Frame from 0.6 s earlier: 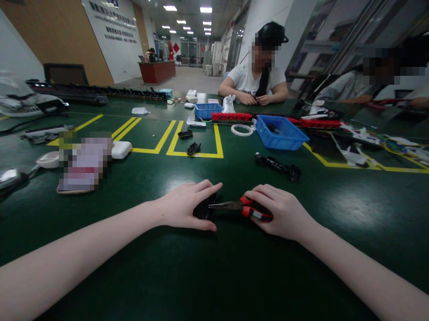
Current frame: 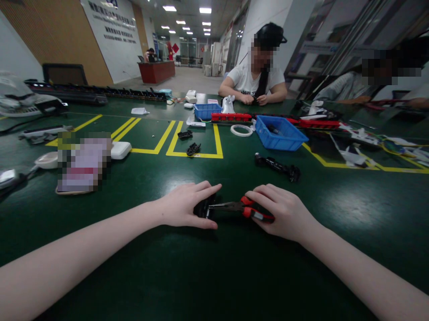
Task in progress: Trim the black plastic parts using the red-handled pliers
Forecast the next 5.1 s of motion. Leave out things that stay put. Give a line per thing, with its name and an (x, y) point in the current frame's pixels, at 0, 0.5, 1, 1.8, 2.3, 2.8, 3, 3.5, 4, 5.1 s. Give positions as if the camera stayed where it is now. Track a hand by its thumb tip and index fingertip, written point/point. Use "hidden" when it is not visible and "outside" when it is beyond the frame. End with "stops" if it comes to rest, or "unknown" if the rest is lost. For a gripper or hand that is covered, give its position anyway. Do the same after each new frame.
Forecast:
black plastic shell part: (293, 173) (293, 173) (293, 173) (293, 173) (293, 173) (293, 173) (293, 173) (293, 173) (296, 175) (316, 164)
left hand: (215, 225)/(223, 185) (215, 229)/(224, 186) (215, 227)/(224, 186) (216, 222)/(223, 186) (217, 219)/(222, 185) (216, 225)/(224, 183) (217, 219)/(223, 183) (218, 216)/(222, 188) (216, 214)/(222, 184) (209, 204)/(218, 182)
right hand: (254, 210)/(246, 197) (255, 209)/(246, 197) (253, 211)/(246, 197) (254, 208)/(247, 193) (255, 207)/(247, 193) (255, 208)/(247, 195) (246, 211)/(244, 195) (245, 215)/(239, 191) (298, 172)/(295, 167) (321, 165)/(314, 155)

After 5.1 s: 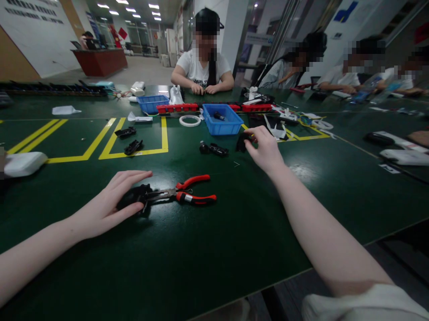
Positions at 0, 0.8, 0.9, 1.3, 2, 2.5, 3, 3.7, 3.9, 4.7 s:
black plastic shell part: (244, 141) (245, 210) (245, 211) (256, 218) (250, 240) (245, 238) (271, 261) (253, 273) (252, 276) (264, 281)
small metal pin: (237, 162) (237, 162) (237, 162) (237, 162) (241, 173) (245, 182) (281, 241) (274, 284) (266, 281) hidden
right hand: (247, 141)/(242, 133) (241, 207)/(238, 201) (240, 210)/(238, 206) (242, 167)/(237, 161) (244, 176)/(247, 175) (252, 187)/(248, 184) (280, 237)/(286, 240) (276, 276)/(278, 285) (265, 273)/(267, 284) unknown

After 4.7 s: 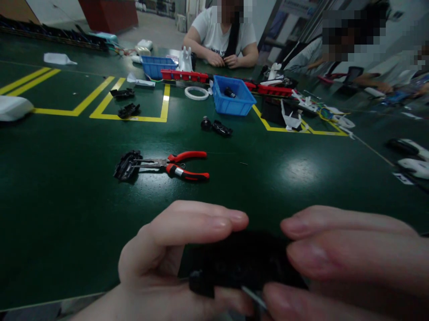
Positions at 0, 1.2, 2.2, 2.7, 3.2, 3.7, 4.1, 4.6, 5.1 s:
black plastic shell part: (241, 263) (227, 215) (237, 236) (229, 226) (229, 229) (224, 263) (223, 272) (225, 258) (213, 212)
small metal pin: (244, 163) (244, 163) hidden hidden hidden (238, 270) (238, 269) (236, 248) hidden
left hand: (248, 314)/(231, 223) (226, 226)/(229, 202) (240, 274)/(237, 207) (231, 250)/(233, 200) (231, 253)/(231, 200) unknown

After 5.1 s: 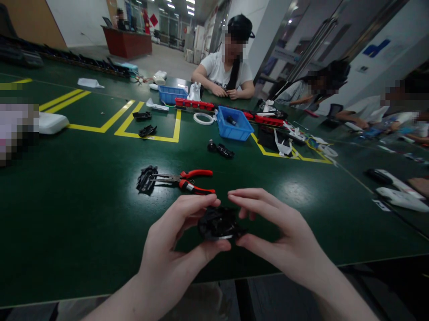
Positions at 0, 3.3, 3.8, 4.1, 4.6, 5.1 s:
black plastic shell part: (220, 224) (197, 142) stops

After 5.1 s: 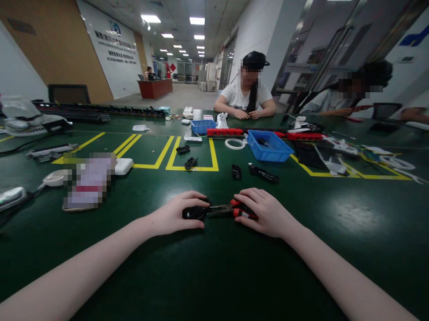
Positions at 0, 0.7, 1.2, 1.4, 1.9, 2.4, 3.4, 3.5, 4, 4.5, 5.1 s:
red-handled pliers: (233, 209) (236, 200) (233, 210) (234, 209) (235, 210) (233, 210) (232, 211) (233, 210) (232, 210) (233, 211) (241, 202)
black plastic part: (196, 211) (201, 208) (201, 205) (201, 205) (204, 205) (204, 205) (204, 205) (204, 205) (204, 207) (205, 206) (206, 211)
left hand: (203, 226)/(212, 205) (200, 210)/(205, 208) (198, 209)/(205, 210) (199, 209)/(206, 210) (198, 210)/(205, 209) (198, 209)/(205, 209) (198, 213)/(201, 213) (198, 213)/(201, 213) (200, 214)/(203, 209) (199, 212)/(207, 209) (198, 215)/(205, 213)
right hand: (238, 217)/(233, 198) (238, 208)/(239, 190) (235, 219)/(237, 202) (236, 218)/(238, 202) (237, 219)/(238, 202) (237, 219)/(238, 201) (236, 220)/(235, 202) (236, 220)/(236, 203) (237, 220)/(236, 202) (237, 220)/(236, 201) (244, 211)/(244, 195)

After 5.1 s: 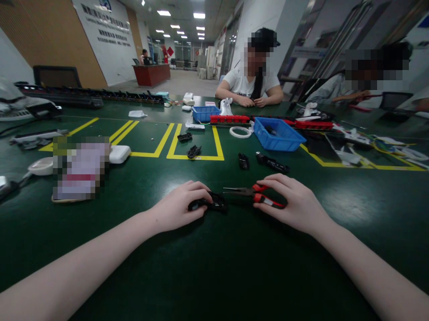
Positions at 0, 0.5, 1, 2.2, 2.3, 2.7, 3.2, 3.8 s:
left hand: (205, 208)/(213, 205) (208, 209)/(213, 206) (211, 206)/(211, 201) (211, 203)/(212, 199) stops
right hand: (256, 203)/(256, 185) (242, 210)/(233, 195) (221, 203)/(216, 202) (223, 202)/(221, 206) (225, 202)/(225, 205) (225, 197)/(217, 198) (218, 198)/(215, 201) (220, 195)/(218, 198)

